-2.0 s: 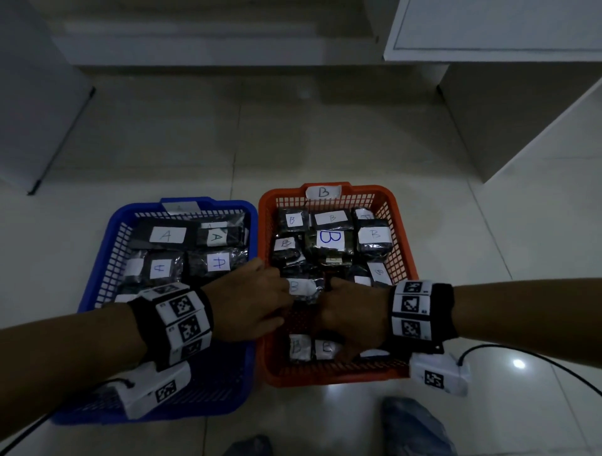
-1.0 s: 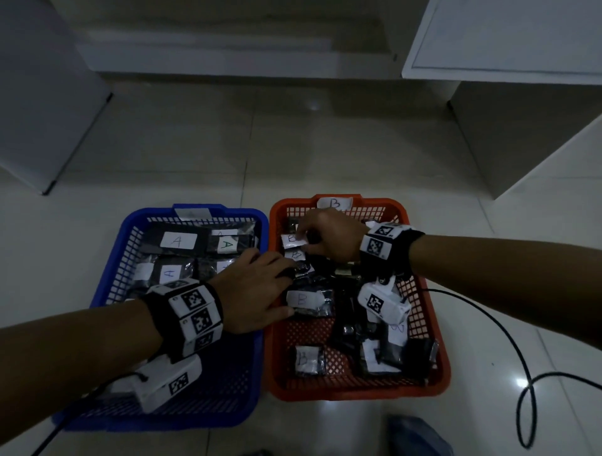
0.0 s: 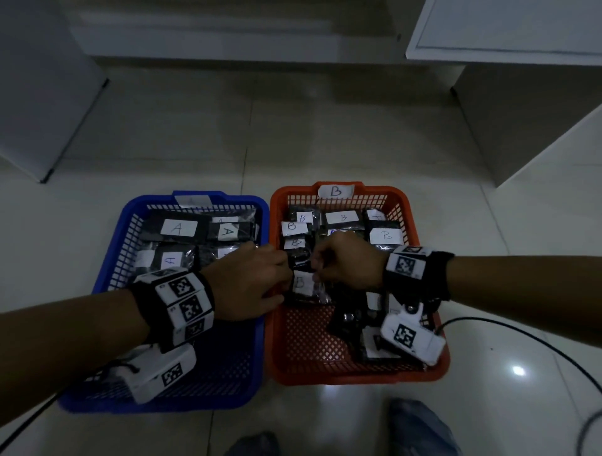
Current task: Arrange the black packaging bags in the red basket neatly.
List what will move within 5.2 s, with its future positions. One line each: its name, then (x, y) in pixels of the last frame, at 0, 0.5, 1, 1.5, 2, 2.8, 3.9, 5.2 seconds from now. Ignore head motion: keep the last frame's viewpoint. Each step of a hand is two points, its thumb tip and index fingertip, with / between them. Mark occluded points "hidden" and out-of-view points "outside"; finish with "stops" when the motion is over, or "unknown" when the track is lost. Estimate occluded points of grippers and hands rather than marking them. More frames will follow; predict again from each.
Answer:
flat black bag with B label: (396, 322) (396, 322) (402, 309) (352, 237) (338, 191) (342, 213) (350, 215) (329, 213)
left hand: (286, 297)/(285, 286) (297, 316)/(301, 298) (308, 305)/(310, 286) (349, 242)/(349, 224) (352, 200)/(347, 194) (313, 278)/(317, 264) (306, 257)/(310, 234) (322, 290)/(326, 279)
right hand: (316, 276)/(317, 271) (381, 298)/(372, 284) (405, 290)/(390, 291) (368, 217)/(354, 209) (345, 220)/(350, 196) (361, 217)/(354, 216) (365, 207)/(354, 206) (382, 303)/(387, 291)

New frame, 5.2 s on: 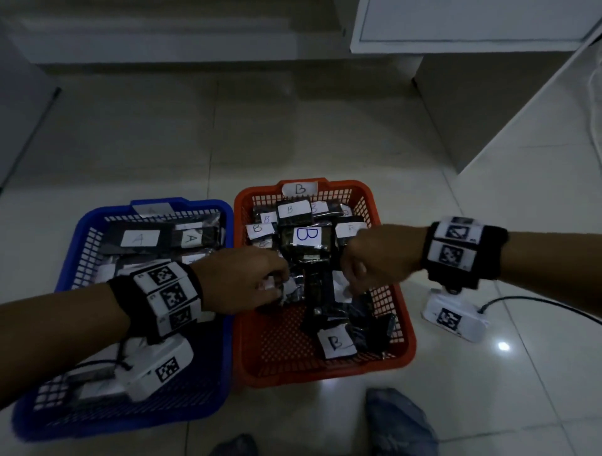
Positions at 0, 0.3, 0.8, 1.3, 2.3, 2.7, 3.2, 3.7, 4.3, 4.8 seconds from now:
shiny black bag with B label: (379, 332) (397, 328) (356, 252) (352, 214) (337, 219) stops
black bag with bold B label: (337, 341) (337, 341) (335, 341) (291, 227) (280, 223) (273, 259) (254, 256) (254, 262) (258, 255) (267, 263)
long black bag with B label: (340, 288) (340, 288) (340, 288) (340, 288) (340, 288) (340, 288) (339, 297) (332, 321) (340, 320) (345, 307)
left hand: (286, 289)/(291, 278) (324, 334)/(337, 306) (331, 331)/(331, 317) (282, 209)/(284, 210) (280, 242)/(277, 215) (271, 277)/(272, 251) (250, 275)/(250, 245) (249, 281)/(254, 251) (253, 273)/(257, 243) (263, 285)/(261, 259)
right hand: (346, 296)/(353, 284) (411, 341)/(381, 334) (365, 231)/(354, 229) (344, 191)/(331, 202) (338, 237)/(330, 221) (353, 285)/(330, 276) (372, 320)/(308, 289) (339, 322)/(313, 301) (346, 297)/(316, 271) (319, 290)/(326, 277)

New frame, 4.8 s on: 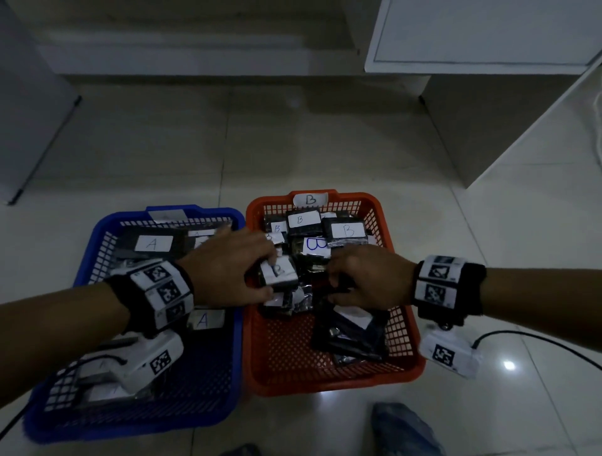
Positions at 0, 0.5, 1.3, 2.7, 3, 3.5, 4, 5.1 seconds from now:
black bag with bold B label: (278, 272) (277, 288) (275, 290) (297, 298) (298, 298) (279, 295) stops
long black bag with B label: (356, 318) (347, 310) (288, 248) stops
wide black bag with large B label: hidden hidden (347, 305) (349, 313) (354, 317) (320, 252) (291, 240) (265, 271)
small black bag with faint B label: (375, 286) (375, 286) (375, 286) (375, 286) (375, 286) (375, 286) hidden (283, 221)
left hand: (275, 293)/(273, 267) (271, 313)/(269, 289) (270, 274)/(269, 252) (276, 315)/(289, 310) (281, 320)/(296, 304) (324, 272)/(325, 245) (283, 248)/(291, 232) (248, 276)/(267, 254)
right hand: (329, 300)/(335, 288) (354, 338)/(347, 305) (301, 266)/(289, 245) (367, 338)/(349, 300) (370, 343)/(345, 299) (337, 258)/(335, 250) (375, 312)/(367, 308) (297, 215)/(302, 213)

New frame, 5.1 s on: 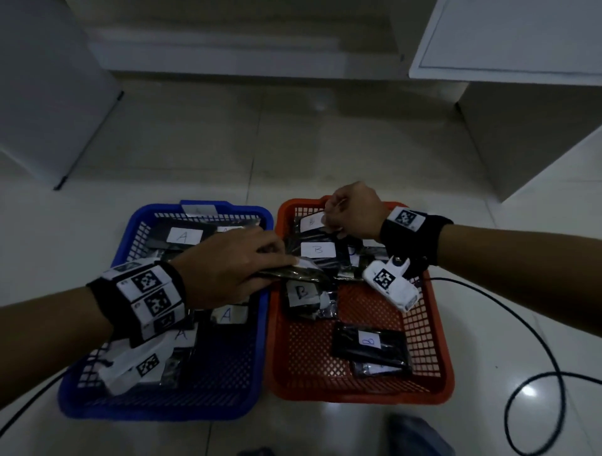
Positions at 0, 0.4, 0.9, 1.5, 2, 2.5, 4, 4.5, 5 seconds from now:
wide black bag with large B label: (293, 273) (313, 273) (311, 284) (318, 291) (376, 307) (347, 279) (318, 272) (328, 279) (357, 288)
black bag with small blue B label: (370, 343) (370, 343) (370, 324) (366, 302) (368, 302) (370, 302) (370, 302) (370, 302) hidden
black bag with blue B label: (379, 369) (379, 369) (379, 369) (379, 369) (379, 369) (379, 369) (380, 358) (384, 341) (384, 341)
left hand: (276, 276)/(296, 256) (291, 277)/(309, 257) (292, 285)/(311, 269) (300, 292)/(321, 274) (322, 326)/(343, 286) (345, 318)/(351, 242) (313, 308)/(323, 233) (322, 316)/(336, 240) (352, 321)/(356, 262)
right hand: (325, 218)/(330, 217) (360, 302)/(368, 301) (389, 343)/(378, 312) (379, 302)/(382, 299) (394, 302)/(388, 282) (372, 266)/(378, 265) (381, 341)/(377, 328) (373, 310)/(382, 295) (366, 326)/(364, 285)

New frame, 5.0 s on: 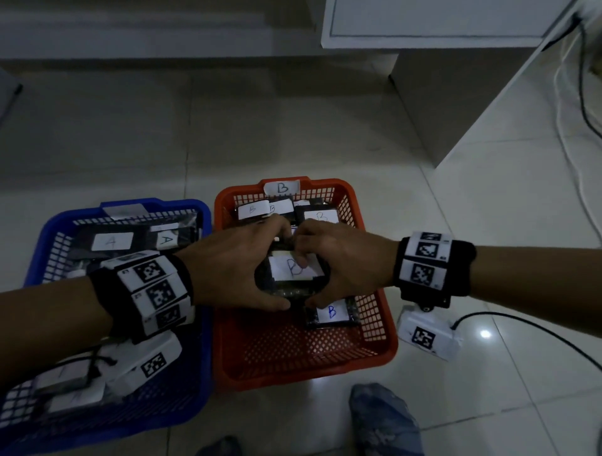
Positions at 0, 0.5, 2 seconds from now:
long black bag with B label: (260, 238) (260, 238) (304, 281)
wide black bag with large B label: (294, 269) (321, 293) hidden
left hand: (291, 303)/(291, 243) (252, 303)/(242, 272) (255, 299)/(249, 278)
right hand: (309, 304)/(305, 264) (341, 321)/(319, 275) (316, 301)/(308, 272)

